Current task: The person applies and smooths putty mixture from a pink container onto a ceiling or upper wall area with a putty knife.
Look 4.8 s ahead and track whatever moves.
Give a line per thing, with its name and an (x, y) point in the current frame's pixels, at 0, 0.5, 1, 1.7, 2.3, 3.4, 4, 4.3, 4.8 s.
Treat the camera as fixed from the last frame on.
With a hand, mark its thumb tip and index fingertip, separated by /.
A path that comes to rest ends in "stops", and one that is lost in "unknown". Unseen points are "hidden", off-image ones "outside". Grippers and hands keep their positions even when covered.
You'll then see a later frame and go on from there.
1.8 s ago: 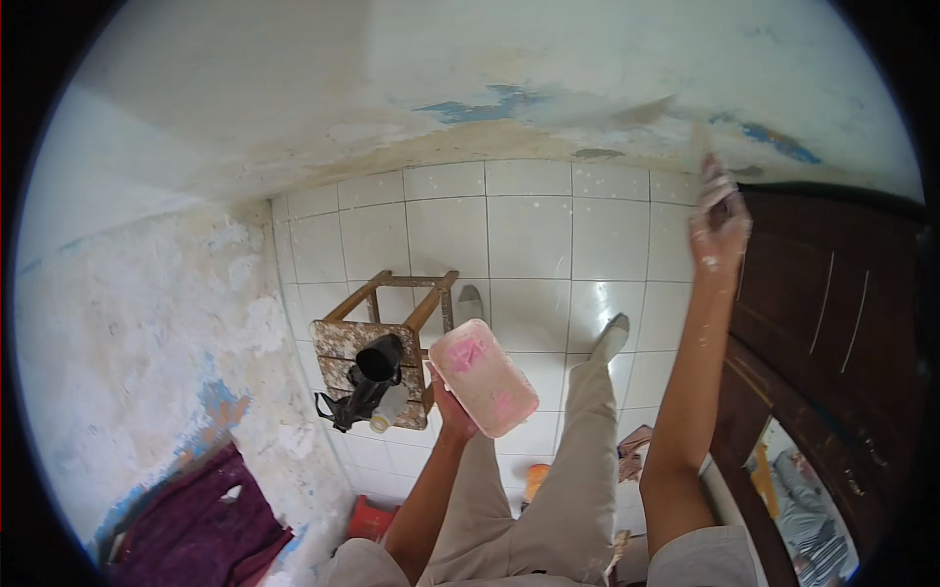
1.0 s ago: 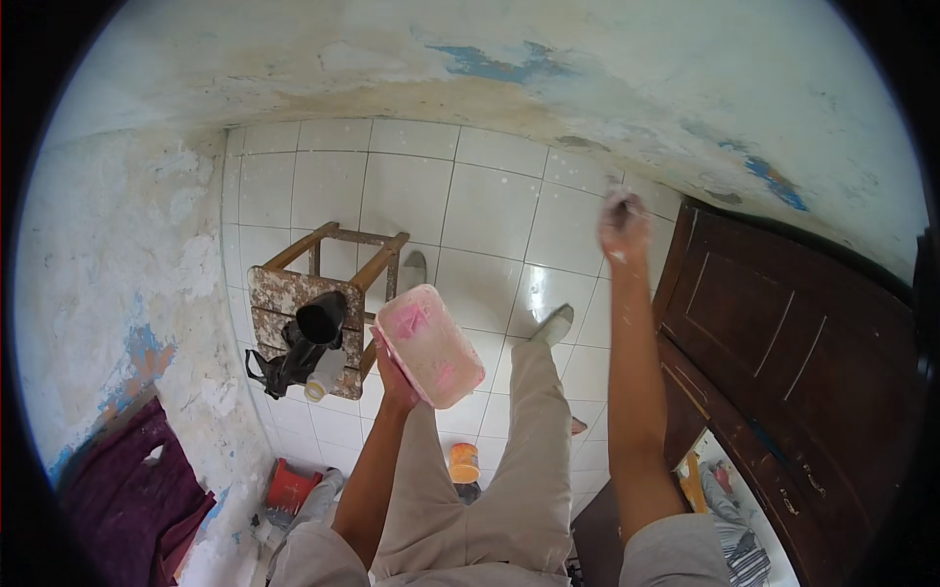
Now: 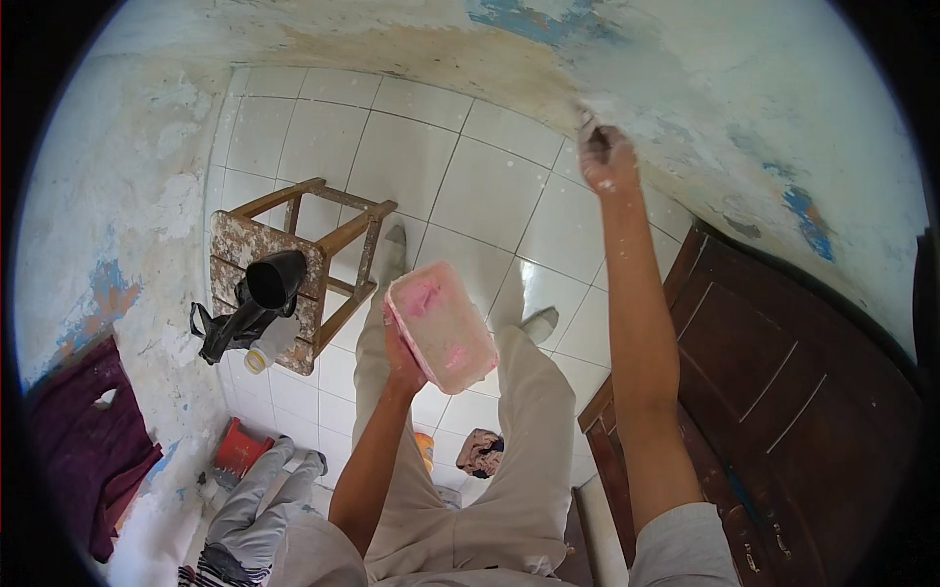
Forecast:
pink plastic putty container: (436, 329) (440, 330) (443, 326) (435, 326) (445, 326) (447, 327) (434, 322) (451, 325) (463, 309)
wide red putty knife: (590, 129) (635, 157) (834, 156) (809, 160) (718, 91) (601, 163) (678, 202) (650, 126) (601, 263)
right hand: (610, 115)/(602, 107) (659, 159)/(646, 146) (842, 228)/(826, 160) (809, 210)/(793, 161) (753, 129)/(738, 102) (612, 160)/(596, 151) (692, 207)/(684, 178) (662, 134)/(670, 131) (624, 288)/(611, 269)

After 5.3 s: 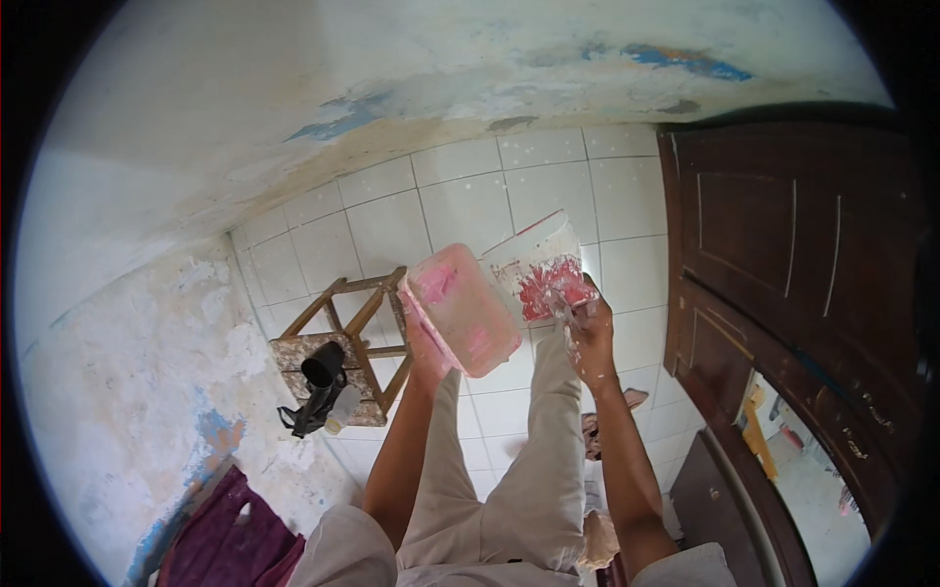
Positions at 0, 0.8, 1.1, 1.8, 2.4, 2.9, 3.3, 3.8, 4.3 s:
pink plastic putty container: (461, 310) (489, 330) (510, 322) (469, 323) (462, 326) (457, 328) (450, 330) (449, 331) (442, 337)
wide red putty knife: (540, 271) (541, 345) (562, 308) (517, 94) (537, 110) (545, 91) (496, 139) (552, 130) (564, 39)
left hand: (400, 294)/(439, 272) (436, 324)/(475, 292) (454, 322)/(489, 290) (423, 318)/(448, 299) unknown
right hand: (560, 322)/(561, 279) (575, 341)/(568, 328) (584, 320)/(596, 275) (526, 102)/(528, 93) (547, 118)/(553, 108) (553, 108)/(562, 93) (512, 146)/(506, 138) (561, 137)/(561, 120) (580, 80)/(586, 54)

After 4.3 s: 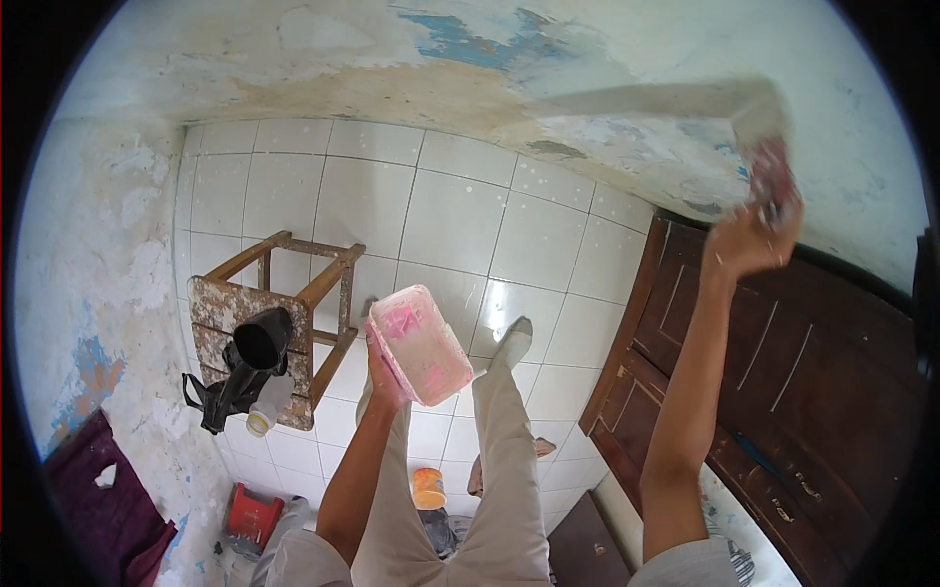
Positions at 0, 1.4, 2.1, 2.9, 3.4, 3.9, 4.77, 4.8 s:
pink plastic putty container: (420, 345) (455, 385) (232, 501) (223, 509) outside (164, 581) hidden hidden
wide red putty knife: (765, 147) (504, 394) (250, 487) (252, 508) outside outside hidden hidden
small clear plastic bottle: (270, 404) (270, 404) (278, 407) (300, 544) hidden hidden hidden hidden
left hand: (366, 327)/(405, 309) (381, 362)/(435, 336) (211, 486)/(222, 456) (173, 500)/(190, 470) (169, 579)/(207, 570) unknown
right hand: (757, 181)/(771, 168) (519, 415)/(524, 386) (293, 435)/(285, 395) (310, 542)/(308, 533) unknown

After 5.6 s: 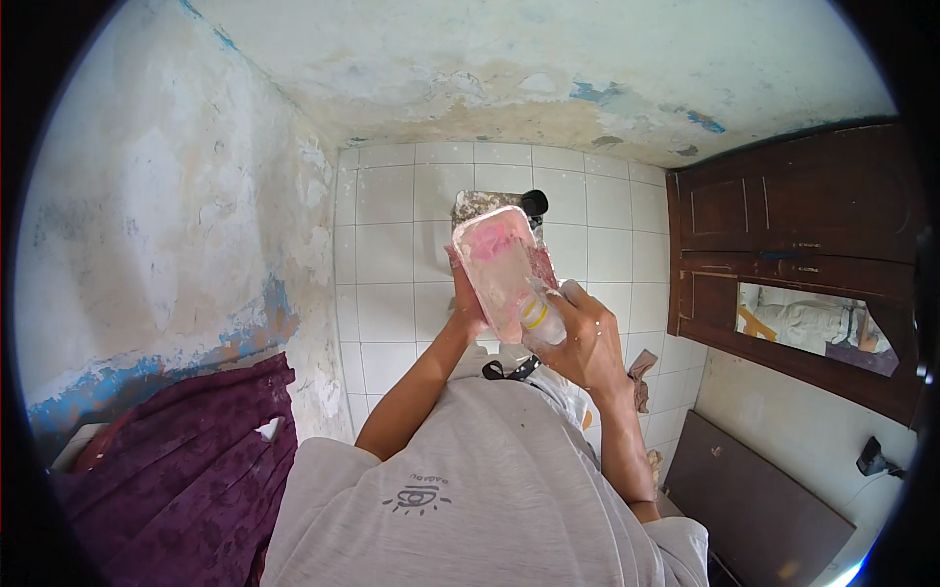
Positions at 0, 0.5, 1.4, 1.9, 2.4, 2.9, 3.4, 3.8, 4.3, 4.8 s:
pink plastic putty container: (501, 273) (498, 278) (466, 302) (470, 309) (472, 281) (491, 243) (454, 255) (436, 236) (431, 239) (426, 242)
wide red putty knife: (540, 267) (535, 272) (462, 304) (469, 316) (469, 289) (496, 253) (475, 245) (462, 231) (423, 232) (422, 239)
small clear plastic bottle: (540, 318) (556, 335) (538, 255) (532, 247) (542, 237) (542, 237) hidden hidden hidden hidden
left hand: (444, 244)/(512, 231) (457, 246)/(515, 238) (451, 290)/(479, 276) (454, 296)/(481, 283) (444, 271)/(472, 258) (427, 227)/(474, 205) (387, 241)/(448, 208) (377, 234)/(419, 191) (365, 236)/(420, 191) (377, 233)/(415, 198)
right hand: (535, 331)/(544, 294) (540, 343)/(557, 305) (536, 260)/(544, 245) (529, 256)/(541, 240) (566, 254)/(577, 235) (514, 281)/(501, 242) (484, 278)/(475, 229) (479, 251)/(469, 220) (460, 254)/(438, 210) (446, 258)/(430, 222)

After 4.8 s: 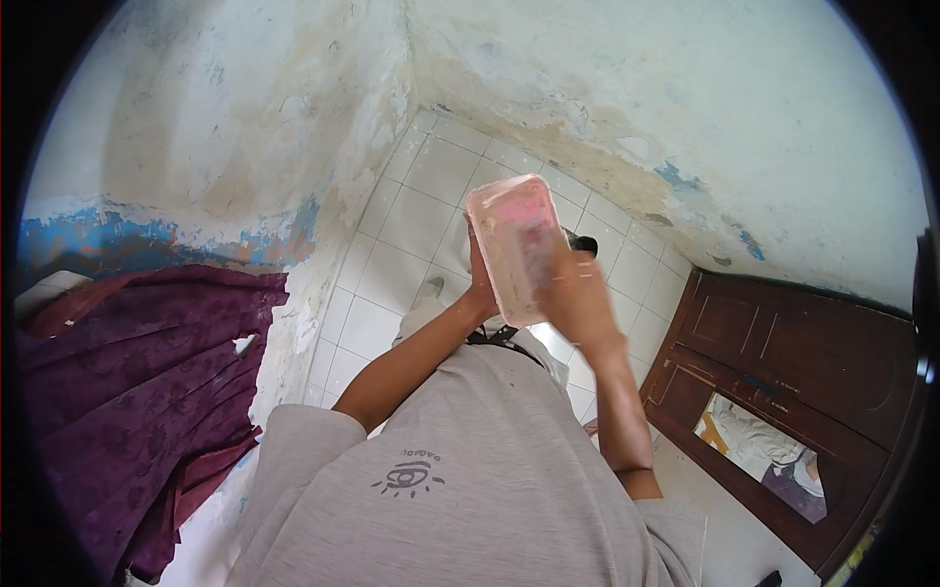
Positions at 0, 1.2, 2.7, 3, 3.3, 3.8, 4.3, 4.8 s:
pink plastic putty container: (519, 249) hidden (506, 256) (499, 258) (504, 259) (503, 261) (486, 266) (473, 266)
wide red putty knife: (532, 251) (510, 264) (506, 263) (513, 265) (518, 264) (506, 264) (478, 273) (452, 280)
right hand: (544, 278)/(547, 240) (532, 294)/(537, 252) (525, 297)/(527, 253) (530, 295)/(533, 249) (530, 298)/(532, 253) (511, 296)/(514, 251) (478, 305)/(486, 262) (458, 301)/(469, 265)

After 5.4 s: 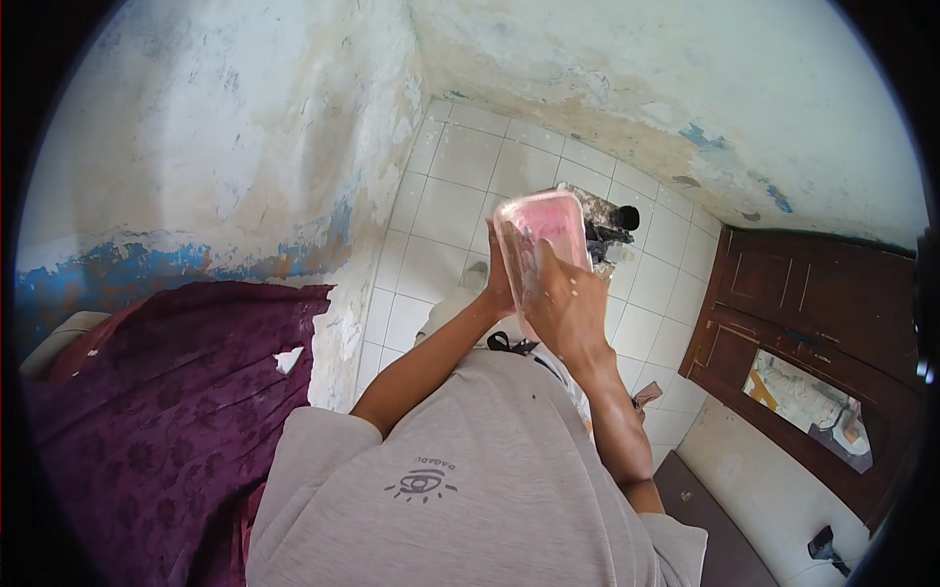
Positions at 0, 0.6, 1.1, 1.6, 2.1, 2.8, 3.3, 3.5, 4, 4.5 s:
right hand: (537, 281)/(542, 245) (530, 281)/(535, 242) (554, 303)/(556, 256) (540, 292)/(541, 247) (541, 291)/(540, 254) (541, 294)/(538, 252) (533, 289)/(532, 252) (532, 294)/(531, 254) (532, 290)/(533, 253) (544, 288)/(543, 243)

